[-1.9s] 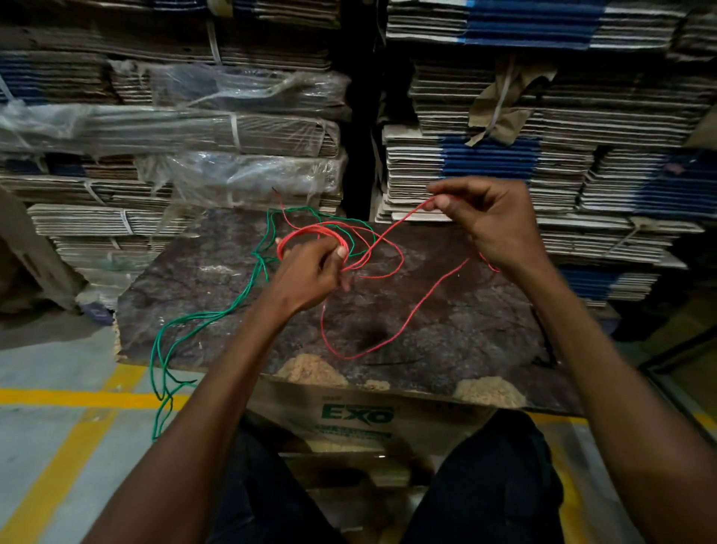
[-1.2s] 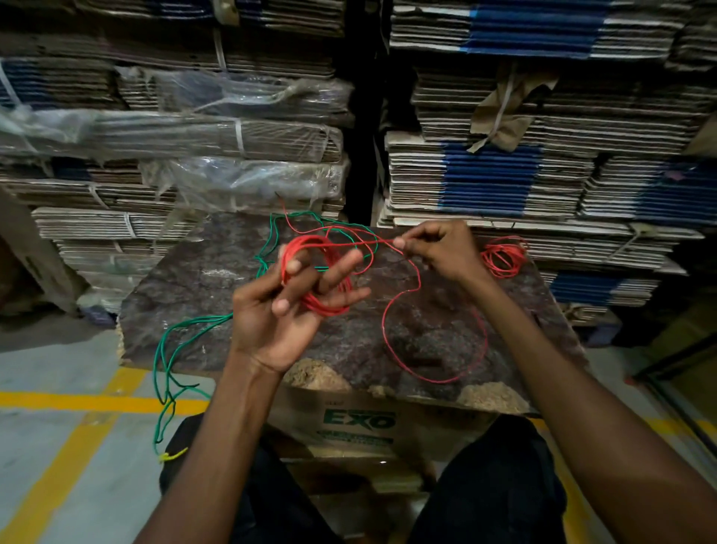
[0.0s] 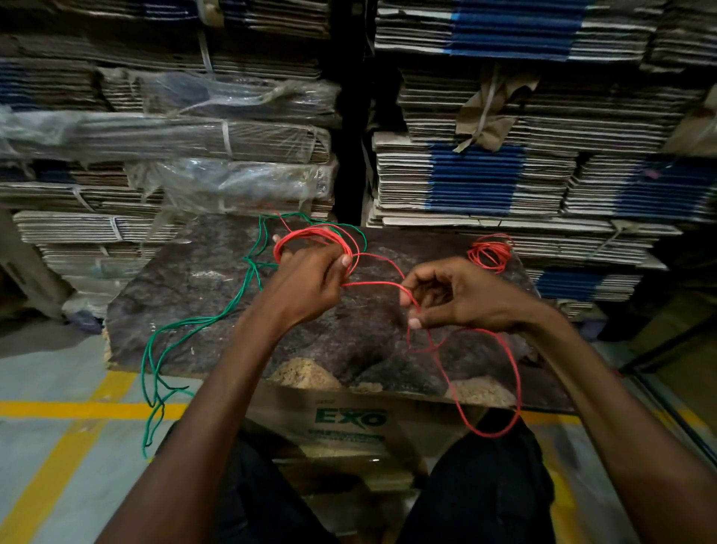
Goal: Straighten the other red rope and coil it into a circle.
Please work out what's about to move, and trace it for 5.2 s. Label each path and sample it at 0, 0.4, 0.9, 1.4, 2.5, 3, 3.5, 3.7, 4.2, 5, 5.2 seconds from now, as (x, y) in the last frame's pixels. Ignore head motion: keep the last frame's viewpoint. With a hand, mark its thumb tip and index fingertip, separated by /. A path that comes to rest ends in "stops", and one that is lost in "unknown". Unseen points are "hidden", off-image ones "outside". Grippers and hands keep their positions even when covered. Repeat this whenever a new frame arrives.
red rope: (323, 240) (347, 304) (301, 267) (295, 262) (281, 262) (247, 243) (313, 261) (313, 258) (320, 246) (305, 245) (289, 217)
left hand: (346, 260)/(335, 278) (351, 299)/(353, 326) (279, 246)/(279, 257) (286, 251)/(287, 259) (304, 259)/(308, 282) (258, 235)/(271, 255) (278, 242)/(294, 259) (295, 234)/(311, 250) (311, 217)/(326, 239) (301, 210)/(304, 206) (272, 181)/(271, 182)
right hand: (409, 327)/(403, 307) (412, 262)/(409, 253) (470, 200)/(411, 247) (444, 242)/(437, 226) (458, 212)/(460, 197) (464, 213)/(469, 205) (440, 224)/(437, 200) (385, 236)/(379, 224) (388, 252)/(386, 254) (397, 290)/(391, 280) (407, 316)/(395, 312)

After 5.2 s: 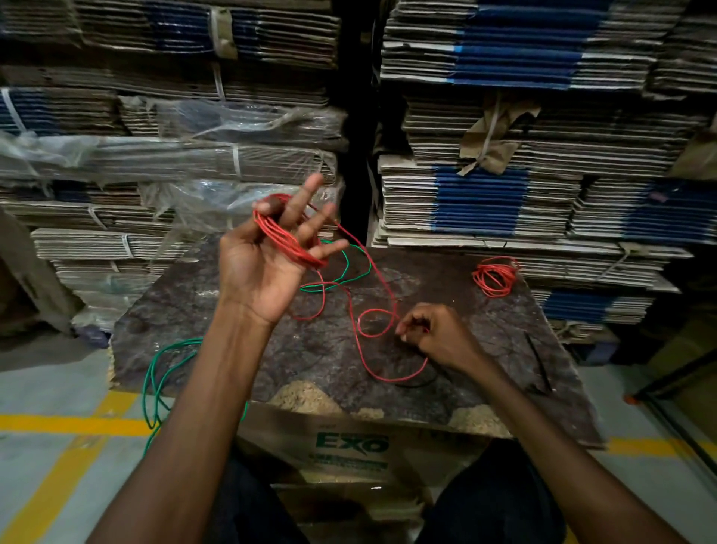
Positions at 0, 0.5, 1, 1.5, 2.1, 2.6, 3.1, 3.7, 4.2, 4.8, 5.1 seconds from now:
red rope: (294, 241) (298, 232) (320, 231) (325, 253) (318, 259) (298, 257) (295, 230) (316, 225) (297, 228) (336, 290) (306, 280)
left hand: (277, 209)/(275, 210) (274, 190)/(291, 204) (303, 193)/(340, 207) (312, 207)/(327, 229) (312, 214)/(321, 238) (293, 219)/(296, 232) (284, 189)/(288, 198) (350, 232)/(346, 242) (335, 238)/(327, 248) (339, 276)/(337, 311) (291, 252)/(294, 281)
right hand: (410, 340)/(398, 336) (412, 330)/(415, 315) (347, 276)/(350, 231) (348, 236)/(352, 214) (353, 242)/(368, 204) (372, 230)/(374, 226) (360, 309)/(362, 326) (401, 283)/(389, 285) (434, 261)/(434, 265) (399, 207)/(416, 218) (394, 231)/(405, 242)

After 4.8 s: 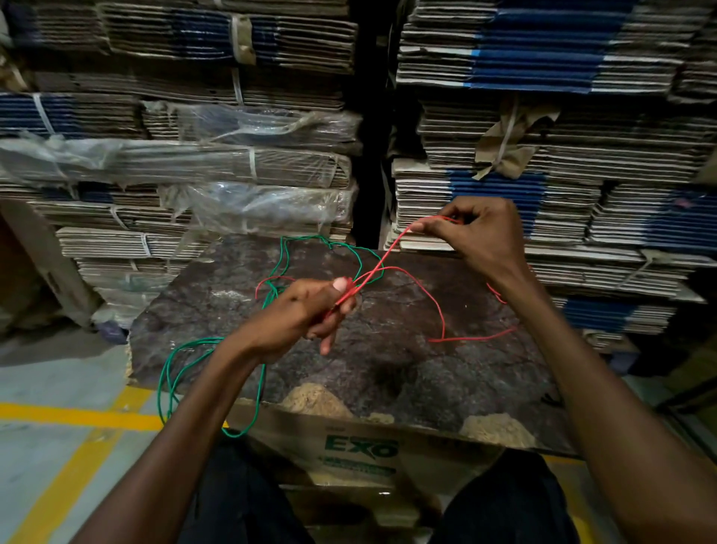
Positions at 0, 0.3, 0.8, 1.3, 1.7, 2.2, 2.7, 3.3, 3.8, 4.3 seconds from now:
red rope: (350, 294) (320, 283) (303, 246) (303, 230) (286, 228) (324, 271) (300, 284) (277, 244) (285, 236) (325, 272)
left hand: (353, 280)/(350, 315) (306, 256)/(308, 285) (292, 212)/(298, 221) (288, 193)/(306, 211) (318, 235)/(314, 250) (345, 274)/(332, 303) (281, 261)/(294, 284) (258, 205)/(264, 214) (313, 244)/(309, 262) (351, 277)/(348, 310)
right hand: (414, 212)/(430, 223) (408, 236)/(419, 247) (381, 290)/(375, 304) (405, 329)/(415, 330) (435, 279)/(435, 277) (434, 199)/(433, 192) (439, 224)/(443, 232) (402, 322)/(416, 338) (432, 295)/(428, 296) (445, 186)/(447, 188)

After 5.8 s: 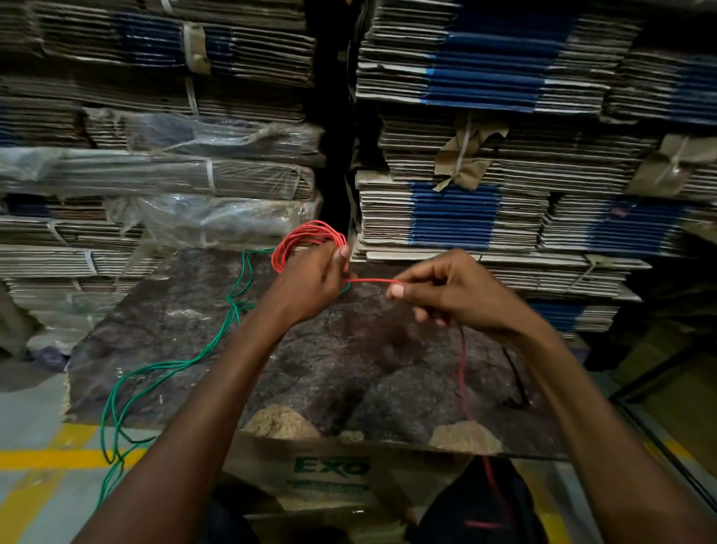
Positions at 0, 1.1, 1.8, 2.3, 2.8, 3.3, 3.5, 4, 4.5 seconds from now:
red rope: (310, 238) (308, 292) (304, 243) (332, 290) (346, 322) (348, 318) (348, 315) (359, 314) (364, 317)
left hand: (346, 249)/(341, 271) (300, 251)/(319, 271) (323, 237)/(339, 264) (352, 289)/(355, 324) (339, 295)/(343, 333) (320, 271)/(319, 317) (326, 273)/(318, 314) (319, 273)/(342, 317) (317, 284)/(351, 327)
right hand: (394, 289)/(389, 298) (400, 276)/(398, 280) (362, 343)/(357, 349) (407, 259)/(407, 255) (403, 284)/(388, 278) (374, 309)/(360, 304) (388, 296)/(360, 312) (376, 308)/(359, 290) (383, 306)/(370, 292)

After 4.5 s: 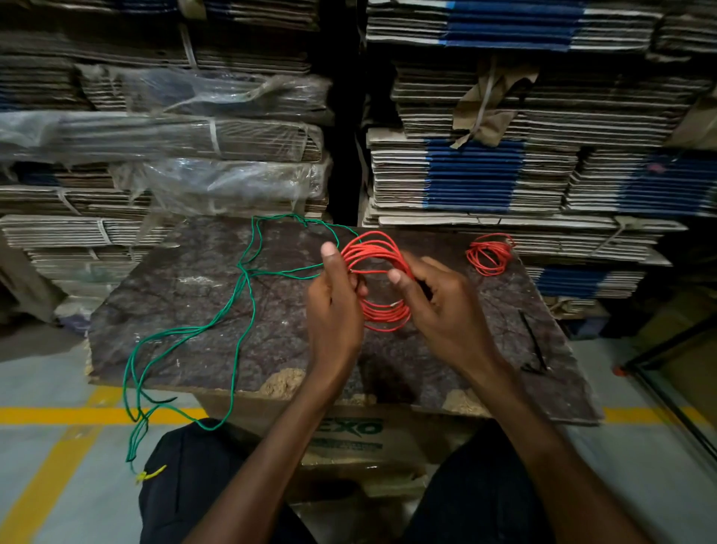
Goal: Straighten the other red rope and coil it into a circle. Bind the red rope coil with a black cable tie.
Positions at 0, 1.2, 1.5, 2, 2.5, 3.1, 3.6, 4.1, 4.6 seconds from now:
red rope: (376, 280) (393, 310) (395, 302) (395, 312) (404, 316) (413, 314) (446, 325) (461, 327) (454, 330)
left hand: (327, 246)/(363, 291) (371, 275)/(368, 283) (371, 267)/(366, 272) (390, 294)/(377, 271) (394, 300)/(403, 298) (396, 288)/(404, 303) (430, 308)/(438, 320) (451, 301)/(441, 328) (440, 300)/(432, 327)
right hand: (397, 269)/(383, 255) (403, 295)/(402, 268) (409, 284)/(404, 287) (414, 287)/(401, 290) (413, 281)/(400, 276) (432, 296)/(424, 284) (471, 288)/(467, 315) (511, 298)/(498, 321) (536, 359)/(529, 359)

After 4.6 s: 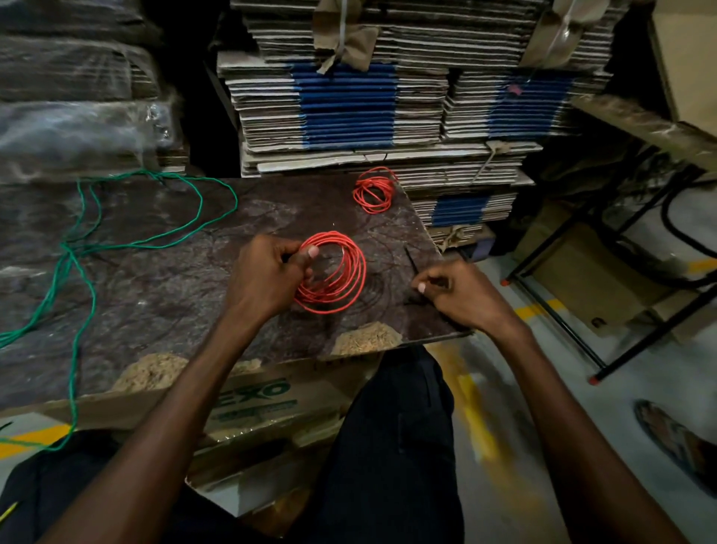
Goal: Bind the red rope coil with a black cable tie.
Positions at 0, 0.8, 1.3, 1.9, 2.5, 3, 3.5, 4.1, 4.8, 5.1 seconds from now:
red rope: (332, 273) (329, 276) (323, 282) (303, 287) (304, 290) (315, 295) (317, 303) (320, 305) (319, 301) (307, 293)
black cable tie: (414, 267) (406, 265) (377, 234) (363, 218) (357, 230) (362, 231) (336, 263) (321, 281) (320, 305) (311, 300)
left hand: (312, 244)/(308, 274) (311, 247)/(303, 276) (308, 249)/(304, 273) (296, 249)/(303, 267) (293, 250)/(291, 271) (305, 256)/(303, 278) (313, 262)/(303, 283) (313, 267)/(310, 283) (313, 264)/(305, 288) (302, 258)/(304, 278)
right hand: (417, 286)/(413, 286) (420, 285)/(420, 284) (419, 218)/(416, 217) (381, 204)/(371, 193) (372, 193)/(361, 180) (379, 190)/(370, 177) (338, 220)/(335, 210) (335, 233)/(335, 224) (329, 240)/(327, 229) (319, 287)/(301, 274)

